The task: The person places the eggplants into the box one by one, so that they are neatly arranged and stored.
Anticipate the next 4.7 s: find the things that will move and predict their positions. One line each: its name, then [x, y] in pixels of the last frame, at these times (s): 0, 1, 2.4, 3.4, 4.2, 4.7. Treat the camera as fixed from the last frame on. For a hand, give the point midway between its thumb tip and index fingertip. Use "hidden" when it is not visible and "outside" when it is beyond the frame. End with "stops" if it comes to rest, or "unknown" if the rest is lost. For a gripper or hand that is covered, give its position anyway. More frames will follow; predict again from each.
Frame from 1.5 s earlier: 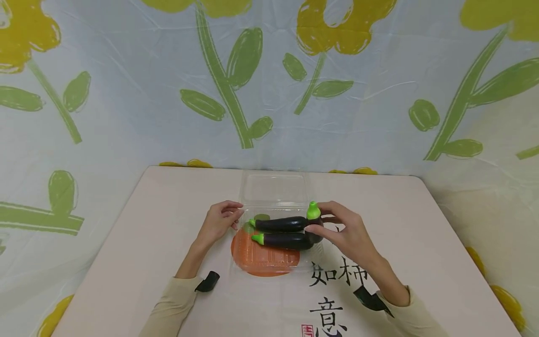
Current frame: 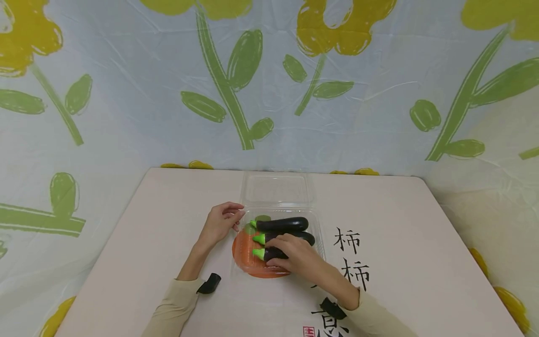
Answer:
left hand: [243, 213] [244, 204] [245, 191] [242, 192] [242, 204] [239, 213]
right hand: [267, 258] [297, 220] [316, 196] [322, 198] [323, 208] [326, 216]

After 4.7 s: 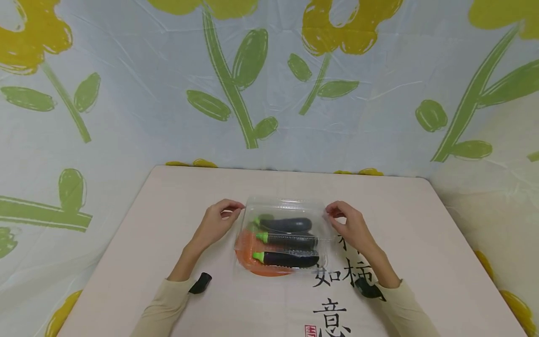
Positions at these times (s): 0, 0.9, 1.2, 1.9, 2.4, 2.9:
left hand: [243, 211] [241, 228] [240, 243] [240, 271] stops
right hand: [329, 216] [331, 236] [332, 243] [335, 270] stops

